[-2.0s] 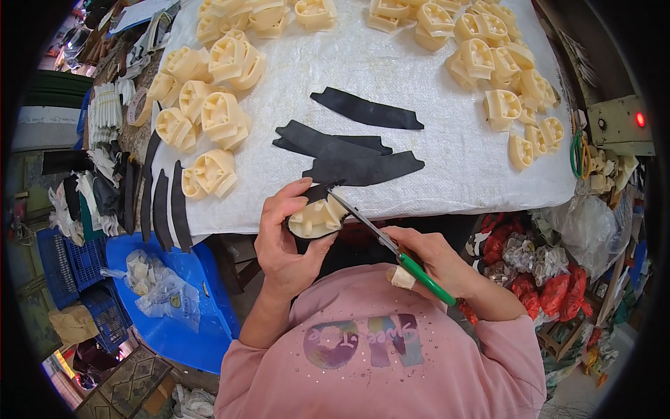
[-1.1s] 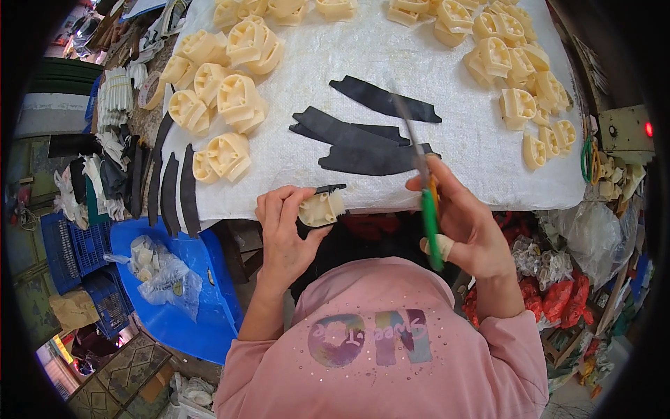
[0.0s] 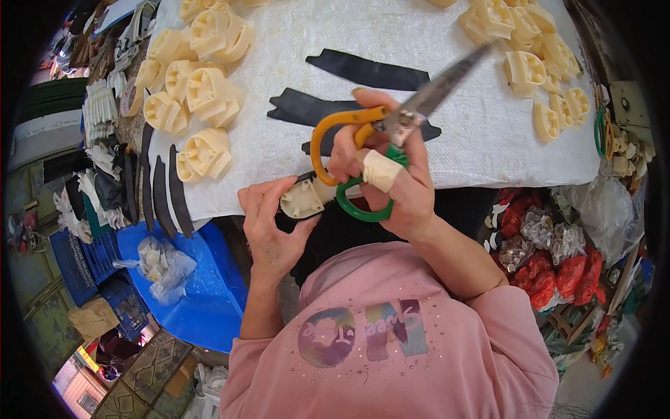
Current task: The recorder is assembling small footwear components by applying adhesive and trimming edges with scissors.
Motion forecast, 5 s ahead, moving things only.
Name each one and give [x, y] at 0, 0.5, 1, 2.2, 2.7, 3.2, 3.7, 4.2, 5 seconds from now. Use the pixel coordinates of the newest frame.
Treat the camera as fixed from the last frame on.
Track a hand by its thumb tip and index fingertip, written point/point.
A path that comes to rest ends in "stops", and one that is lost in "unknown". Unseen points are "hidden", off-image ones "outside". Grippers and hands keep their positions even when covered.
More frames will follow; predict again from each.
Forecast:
scissors with green and orange handles: [389, 128] [497, 73] [492, 86] stops
cream heel block covered in black leather: [305, 198] [214, 236] [218, 271] stops
black leather strip: [430, 132] [430, 132] [430, 132] [367, 102] [250, 203] [201, 228] [227, 197] [257, 196] [253, 200]
cream plastic heel block: [208, 152] [208, 152] [208, 152] [208, 152] [208, 152] [203, 147] [307, 109] [321, 218] [316, 192]
left hand: [311, 214]/[294, 180] [229, 241]/[194, 231] [218, 269]/[212, 269] [352, 177]/[360, 153] [295, 197]/[296, 163] [204, 225]/[211, 195] [226, 197]/[241, 162] [269, 189]/[298, 150] [271, 194]/[297, 149]
right hand: [344, 169]/[331, 113] [483, 106]/[492, 56] [436, 129]/[438, 107] [404, 117]/[395, 104] [320, 191]/[296, 178] [244, 149]/[208, 149] [335, 121]/[322, 66] [348, 193]/[332, 198] [344, 179]/[319, 167]

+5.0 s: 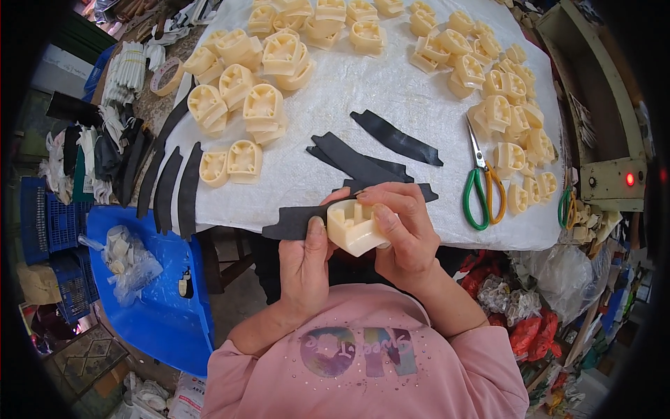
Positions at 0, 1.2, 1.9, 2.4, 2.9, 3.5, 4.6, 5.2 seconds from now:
black leather strip: [312, 218] [360, 188] [356, 217] [352, 220] [350, 219] [345, 220] [355, 234] [351, 236]
cream plastic heel block: [357, 225] [364, 207] [359, 233] [368, 231] [362, 228] [358, 228] [368, 244] [368, 237]
left hand: [314, 218]/[337, 189] [340, 223]/[342, 196] [360, 241]/[367, 196] [352, 245]/[348, 228] [334, 233]/[338, 229] [330, 229]/[335, 225] [364, 245]/[356, 243] [358, 259]/[347, 207]
right hand: [368, 222]/[371, 205] [377, 229]/[367, 217] [378, 246]/[364, 242] [377, 243]/[368, 225] [377, 241]/[368, 226] [381, 239]/[366, 225] [390, 249]/[371, 239] [379, 251]/[374, 246]

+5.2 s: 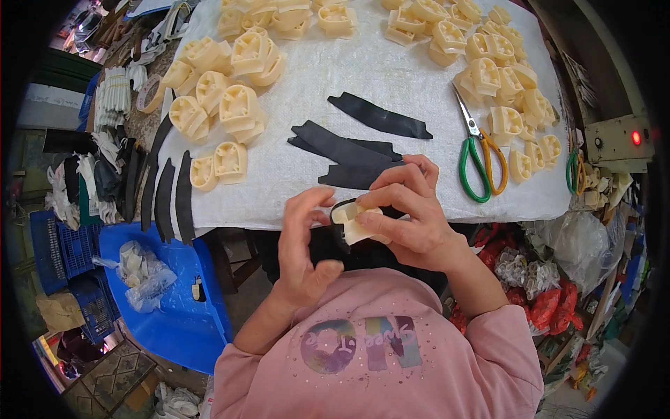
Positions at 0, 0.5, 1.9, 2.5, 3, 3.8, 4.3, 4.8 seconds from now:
black leather strip: [337, 222] [347, 193] [350, 204] [342, 200] [359, 201] [348, 223] [363, 192] [350, 198]
cream plastic heel block: [354, 221] [328, 211] [351, 222] [349, 214] [364, 222] [370, 217] [371, 213] [360, 223]
left hand: [345, 246]/[330, 193] [331, 227]/[322, 224] [352, 244]/[354, 240] [343, 233]/[347, 230] [358, 238]/[361, 239] [369, 224]/[359, 215] [371, 235]/[370, 228] [351, 216]/[365, 172]
right hand: [371, 234]/[361, 230] [381, 281]/[376, 223] [385, 228]/[370, 209] [384, 216]/[368, 198] [370, 232]/[357, 189] [377, 212]/[375, 203] [384, 231]/[369, 177] [363, 250]/[373, 183]

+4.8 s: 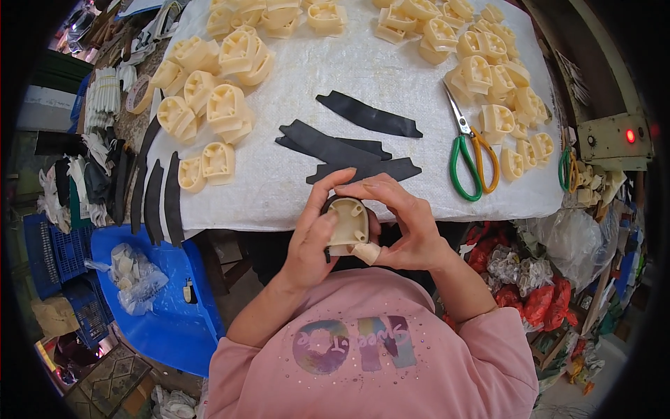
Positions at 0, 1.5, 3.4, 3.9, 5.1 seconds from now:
black leather strip: [337, 198] [335, 195] [358, 190] [358, 171] [319, 172]
cream plastic heel block: [348, 223] [350, 220] [358, 219] [352, 198] [333, 199]
left hand: [338, 217]/[352, 171] [333, 206]/[337, 175] [368, 226]/[351, 186] [364, 197]/[334, 171] [295, 194]/[341, 180]
right hand: [351, 251]/[360, 183] [360, 219]/[337, 185] [378, 201]/[366, 191] [366, 198]/[367, 155] [357, 218]/[354, 209]

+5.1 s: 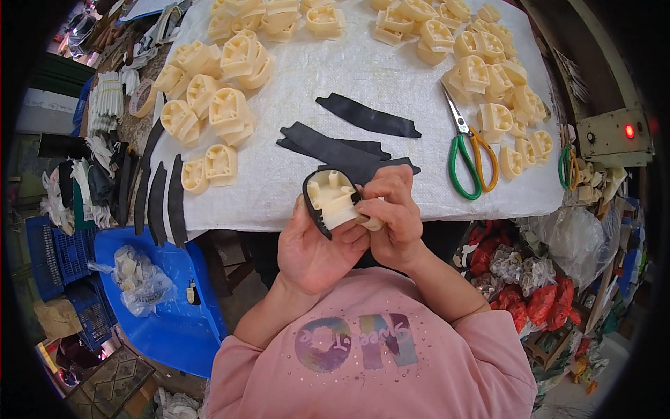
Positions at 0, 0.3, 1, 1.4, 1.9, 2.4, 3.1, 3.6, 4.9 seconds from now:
black leather strip: [319, 173] [330, 208] [365, 209] [361, 202] [347, 202] [178, 284] [174, 260] stops
cream plastic heel block: [333, 199] [345, 195] [348, 216] [350, 227] [339, 223] [179, 289] [175, 261] stops
black leather strip: [366, 171] [366, 171] [366, 171] [366, 171] [366, 171] [349, 176] [304, 186] [236, 204] [285, 208]
cream plastic heel block: [228, 110] [228, 110] [228, 110] [228, 110] [228, 110] [228, 110] [228, 110] [228, 112] [335, 226]
left hand: [296, 195]/[341, 180] [305, 199]/[348, 180] [343, 225]/[334, 216] [331, 226]/[337, 224] [329, 225]/[320, 208] [181, 290]/[171, 283] [291, 219]/[317, 182] [214, 203]/[239, 176] [289, 208]/[322, 176]
right hand: [357, 218]/[353, 209] [368, 210]/[368, 197] [373, 231]/[370, 210] [374, 232]/[357, 189] [371, 202]/[361, 163] [364, 194]/[364, 177] [336, 209]/[332, 190] [262, 126]/[231, 109] [352, 214]/[345, 211]

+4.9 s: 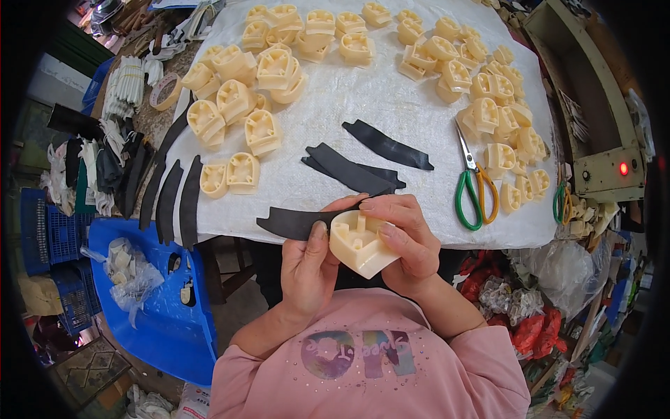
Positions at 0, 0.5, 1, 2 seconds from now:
black leather strip: [314, 222] [312, 221] [333, 209] [345, 223]
cream plastic heel block: [363, 243] [357, 228] [354, 217] [365, 230]
left hand: [317, 223]/[349, 197] [314, 225]/[340, 201] [318, 219]/[326, 205] [336, 227]/[364, 203]
right hand: [372, 234]/[376, 230] [367, 227]/[367, 214] [378, 236]/[357, 221] [375, 243]/[366, 232]

